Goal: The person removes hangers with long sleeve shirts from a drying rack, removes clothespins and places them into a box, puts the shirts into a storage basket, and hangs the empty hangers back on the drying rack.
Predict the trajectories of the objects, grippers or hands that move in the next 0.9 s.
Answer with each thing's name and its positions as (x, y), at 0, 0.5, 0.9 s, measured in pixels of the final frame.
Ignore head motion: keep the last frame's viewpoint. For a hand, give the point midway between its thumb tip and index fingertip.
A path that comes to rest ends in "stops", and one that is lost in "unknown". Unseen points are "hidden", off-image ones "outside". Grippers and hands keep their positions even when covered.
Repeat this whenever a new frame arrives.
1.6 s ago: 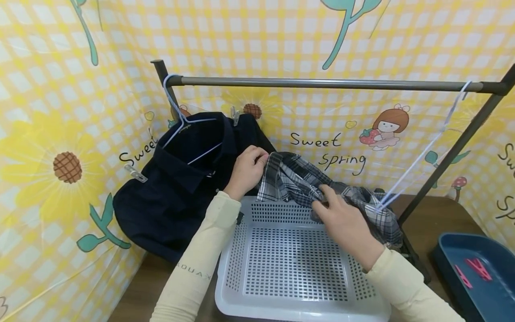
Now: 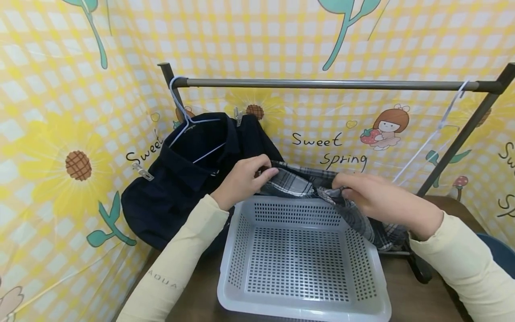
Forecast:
gray plaid shirt: (322, 192) (323, 175) (326, 172)
left hand: (265, 174) (264, 143) (277, 132)
right hand: (328, 193) (344, 175) (340, 157)

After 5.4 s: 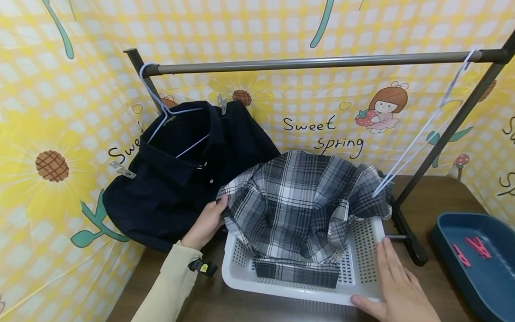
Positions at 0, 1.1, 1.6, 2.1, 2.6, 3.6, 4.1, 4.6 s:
gray plaid shirt: (299, 210) (315, 184) (329, 209) (332, 213) (332, 207) (336, 224) (333, 219) (328, 219)
left hand: (222, 196) (332, 218) (317, 232) (317, 227) (328, 244) (356, 172) (352, 150) (327, 148)

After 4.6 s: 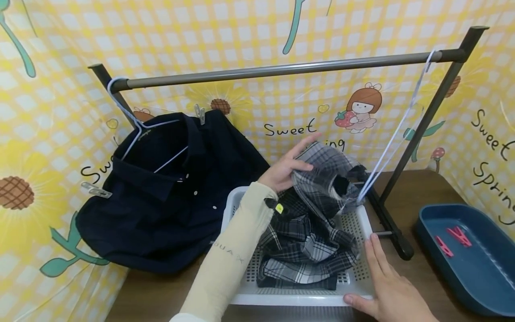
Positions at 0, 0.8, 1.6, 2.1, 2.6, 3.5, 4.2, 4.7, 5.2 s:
gray plaid shirt: (314, 222) (304, 224) (308, 211) (307, 211) (303, 225) (305, 219) (315, 226) (313, 234) (323, 230)
left hand: (307, 151) (263, 213) (314, 260) (320, 254) (290, 151) (300, 145) (297, 215) (293, 255) (317, 219)

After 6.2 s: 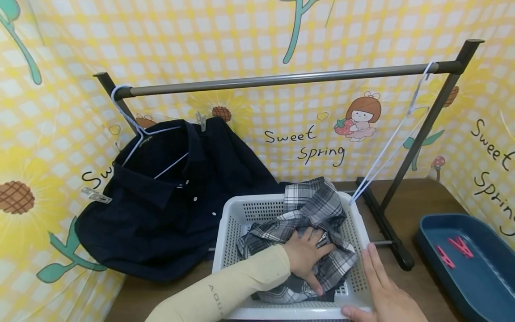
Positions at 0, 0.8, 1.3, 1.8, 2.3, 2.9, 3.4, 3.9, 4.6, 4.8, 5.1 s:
gray plaid shirt: (310, 225) (313, 244) (302, 246) (304, 257) (290, 244) (306, 260) (294, 258) stops
left hand: (320, 266) (295, 245) (298, 185) (325, 233) (326, 267) (292, 260) (268, 226) (79, 190) (83, 201) stops

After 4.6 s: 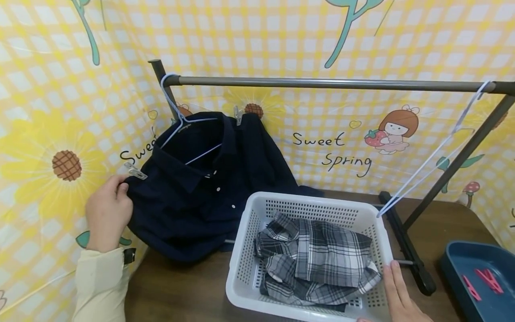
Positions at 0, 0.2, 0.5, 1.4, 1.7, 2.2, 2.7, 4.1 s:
navy button-up shirt: (207, 185) (206, 186) (207, 186) (212, 184) (214, 179) (225, 179) (253, 174) (286, 174)
light blue hanger: (183, 121) (184, 121) (183, 120) (192, 121) (195, 114) (217, 111) (255, 110) (289, 110)
gray clothespin: (238, 115) (239, 115) (240, 115) (244, 114) (249, 109) (278, 109) (320, 114) (358, 130)
gray clothespin: (135, 171) (136, 171) (136, 170) (138, 166) (137, 158) (155, 147) (191, 137) (228, 137)
left hand: (121, 179) (121, 178) (120, 179) (128, 172) (127, 165) (144, 153) (180, 142) (215, 142)

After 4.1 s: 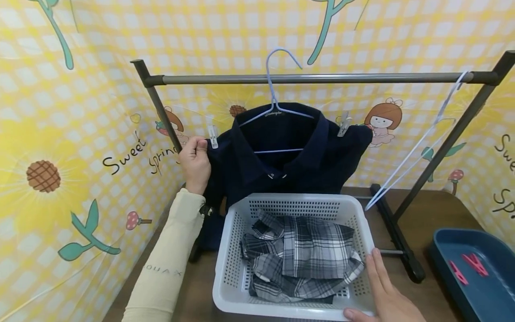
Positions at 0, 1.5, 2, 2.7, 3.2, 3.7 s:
navy button-up shirt: (275, 172) (275, 182) (277, 183) (275, 183) stops
light blue hanger: (275, 107) (285, 132) (286, 133) (283, 134) stops
gray clothespin: (344, 125) (348, 152) (348, 154) (352, 150) (373, 159) (445, 168)
gray clothespin: (213, 138) (219, 150) stops
left hand: (200, 143) (205, 153) stops
right hand: (347, 275) (338, 147) (338, 148) (342, 147) (358, 146) (426, 154)

